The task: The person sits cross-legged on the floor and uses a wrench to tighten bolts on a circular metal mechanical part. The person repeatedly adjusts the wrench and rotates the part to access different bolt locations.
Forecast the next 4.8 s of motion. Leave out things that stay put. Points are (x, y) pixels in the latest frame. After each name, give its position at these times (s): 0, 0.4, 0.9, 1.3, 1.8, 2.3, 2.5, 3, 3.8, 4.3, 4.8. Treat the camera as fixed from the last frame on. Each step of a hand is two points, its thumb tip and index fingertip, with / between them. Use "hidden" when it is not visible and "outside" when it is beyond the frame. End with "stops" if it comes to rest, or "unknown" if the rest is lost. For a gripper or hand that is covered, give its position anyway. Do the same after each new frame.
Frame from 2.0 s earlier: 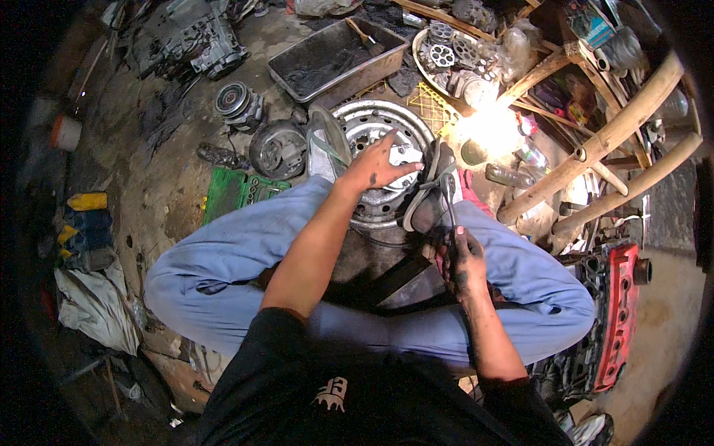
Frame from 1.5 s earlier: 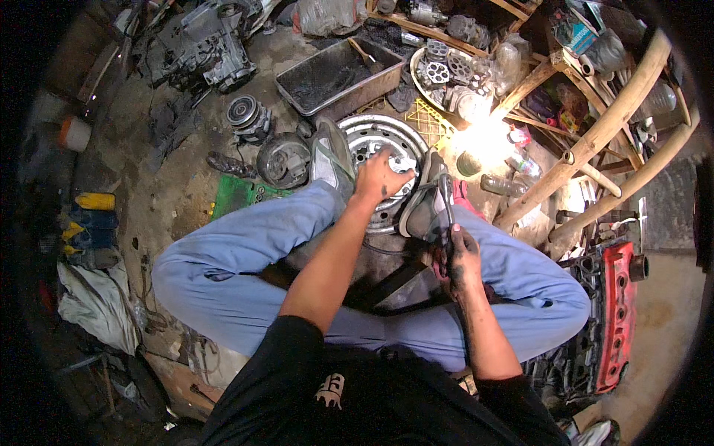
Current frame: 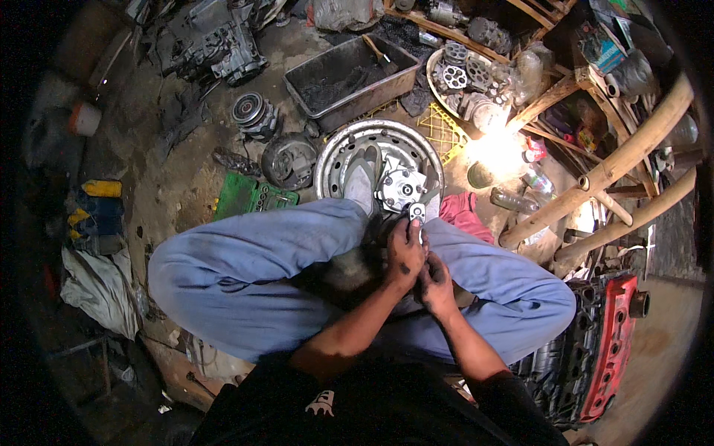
ratchet wrench with dark grip: (421, 248) (424, 256) (425, 255) (423, 252) (425, 251) (439, 257) (436, 257) (433, 258) (446, 257) (462, 250) (437, 261)
left hand: (418, 220)/(425, 230) (425, 229)/(426, 234) (426, 227)/(426, 238) (423, 226)/(423, 239) (412, 224)/(429, 235) (435, 235)/(443, 238) (433, 237)/(438, 232) (424, 234)/(438, 243) (412, 209)/(425, 212) (415, 211)/(431, 207) (416, 210)/(433, 211)
right hand: (420, 265)/(422, 252) (424, 268)/(423, 255) (422, 271)/(424, 258) (419, 272)/(423, 262) (439, 230)/(441, 222) (443, 239)/(453, 234) (441, 238)/(451, 234) (440, 247)/(449, 241) (451, 272)/(456, 265) (471, 265)/(476, 256) (439, 275)/(437, 274)

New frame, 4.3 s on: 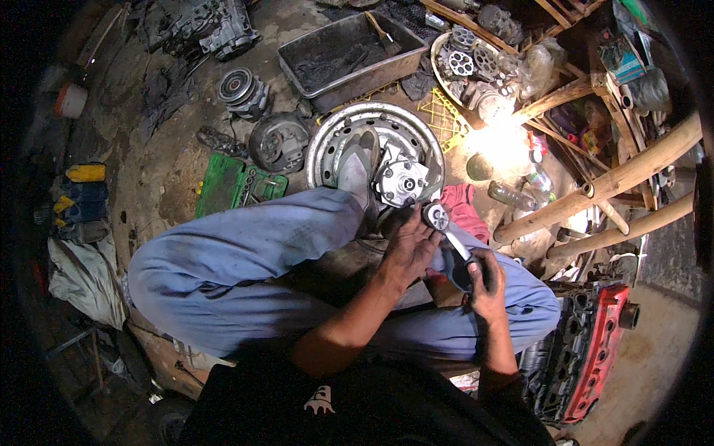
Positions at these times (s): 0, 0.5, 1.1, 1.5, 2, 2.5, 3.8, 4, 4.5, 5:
ratchet wrench with dark grip: (462, 251) (434, 260) (407, 255) (406, 252) (445, 240) (405, 247) (450, 242) (454, 240) (465, 229) (473, 217)
left hand: (414, 207)/(431, 203) (415, 205)/(432, 206) (416, 202)/(425, 211) (426, 226)/(423, 233) (434, 215)/(435, 212) (418, 221)/(421, 226) (452, 204)/(449, 211) (453, 202)/(446, 213) (460, 193)/(454, 207) (465, 180)/(462, 193)
right hand: (470, 267)/(475, 257) (436, 276)/(433, 273) (399, 273)/(399, 266) (394, 270)/(405, 251) (449, 263)/(448, 230) (395, 267)/(397, 255) (438, 273)/(437, 260) (443, 269)/(443, 253) (464, 257)/(462, 249) (482, 244)/(470, 231)

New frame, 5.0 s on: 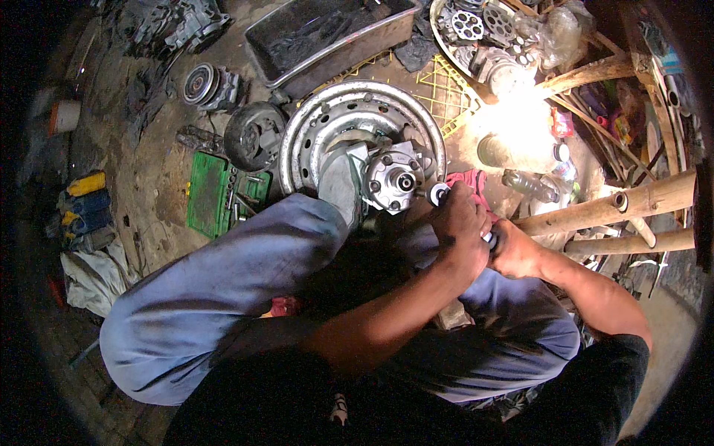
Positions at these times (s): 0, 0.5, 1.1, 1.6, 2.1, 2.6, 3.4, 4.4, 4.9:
ratchet wrench with dark grip: (477, 229) (479, 234) (437, 149) (432, 178) (435, 176) (427, 263) (321, 261) (330, 267) (352, 276)
round silver compressor body: (394, 180) (394, 180) (392, 166) (392, 178) (382, 163) (376, 192) stops
left hand: (469, 183)/(464, 201) (365, 189)/(361, 188) (373, 168)/(366, 153) (373, 163)/(379, 151) (356, 166)/(360, 149) (335, 195)/(347, 198) (341, 209)/(351, 236) (356, 224)/(359, 233) (404, 255)/(389, 248)
right hand: (486, 260)/(475, 240) (454, 252)/(451, 258) (417, 155)/(419, 149) (417, 183)/(418, 181) (416, 184)/(418, 174) (406, 265)/(402, 283) (318, 267)/(314, 255) (320, 284)/(315, 275) (316, 295)/(323, 302)

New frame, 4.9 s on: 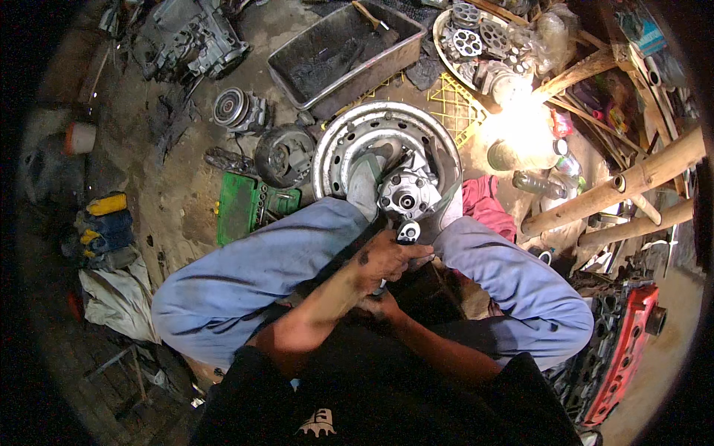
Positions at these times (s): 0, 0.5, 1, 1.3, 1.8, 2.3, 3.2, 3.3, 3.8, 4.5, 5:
ratchet wrench with dark grip: (386, 274) (399, 281) (407, 284) (419, 283) (452, 268) (458, 249) (455, 258) (469, 250) (455, 280) (443, 289) (436, 288)
left hand: (432, 249)/(417, 245) (438, 251)/(427, 247) (433, 249)/(431, 253) (430, 257)/(432, 258) (448, 226)/(445, 238) (440, 210)/(444, 218) (449, 216)/(443, 228) (451, 211)/(445, 229) (445, 242)/(449, 239) (468, 272)/(470, 244) (464, 262)/(463, 242)
right hand: (352, 296)/(359, 303) (365, 304)/(368, 300) (382, 308)/(384, 290) (398, 311)/(395, 295) (443, 303)/(438, 278) (473, 273)/(457, 264) (462, 286)/(458, 258) (477, 276)/(471, 258) (435, 293)/(445, 264) (426, 281)/(428, 260) (442, 287)/(420, 286)

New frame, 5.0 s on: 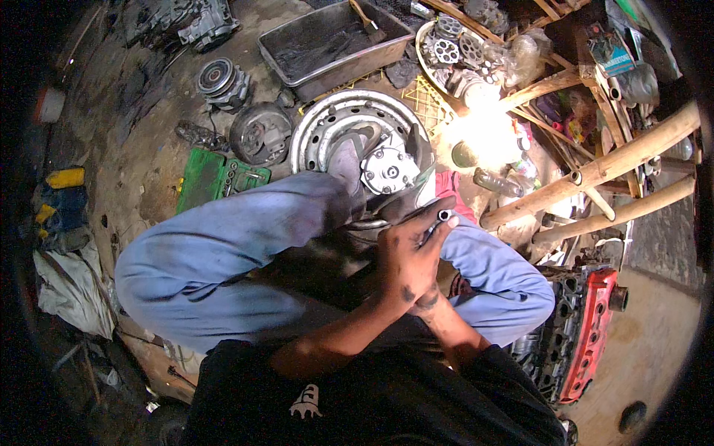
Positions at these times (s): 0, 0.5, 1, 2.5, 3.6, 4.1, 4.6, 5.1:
ratchet wrench with dark grip: (418, 256) (416, 253) (403, 247) (433, 243) (392, 239) (376, 225) (387, 237) (427, 237)
left hand: (453, 221)/(449, 205) (408, 202)/(423, 206) (407, 193)/(416, 202) (432, 200)/(427, 207) (438, 211)/(419, 218) (417, 198)/(406, 207) (419, 198)/(421, 203) (443, 197)/(436, 212)
right hand: (418, 261)/(395, 262) (428, 250)/(410, 262) (417, 246)/(400, 252) (433, 276)/(433, 248) (401, 239)/(372, 245) (390, 229)/(358, 246) (400, 230)/(374, 249) (412, 271)/(421, 258)

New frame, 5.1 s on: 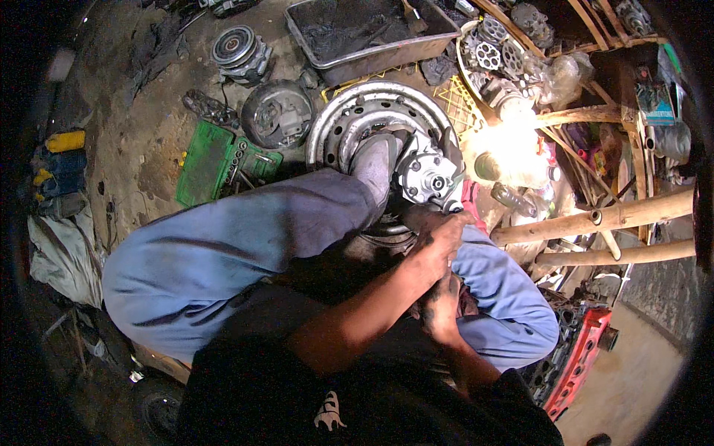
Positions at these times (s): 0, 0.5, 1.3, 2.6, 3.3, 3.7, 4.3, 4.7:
ratchet wrench with dark grip: (442, 251) (462, 251) (483, 237) (495, 222) (498, 185) (465, 234) (490, 221) (500, 172)
left hand: (468, 217)/(457, 230) (471, 205)/(472, 217) (452, 120)/(440, 133) (452, 164)/(443, 163) stops
right hand: (420, 281)/(430, 268) (449, 276)/(453, 276) (473, 250)/(478, 253) (495, 231)/(494, 221) (512, 178)/(510, 168) (459, 254)/(464, 248) (489, 238)/(494, 220) (511, 163)/(504, 149)

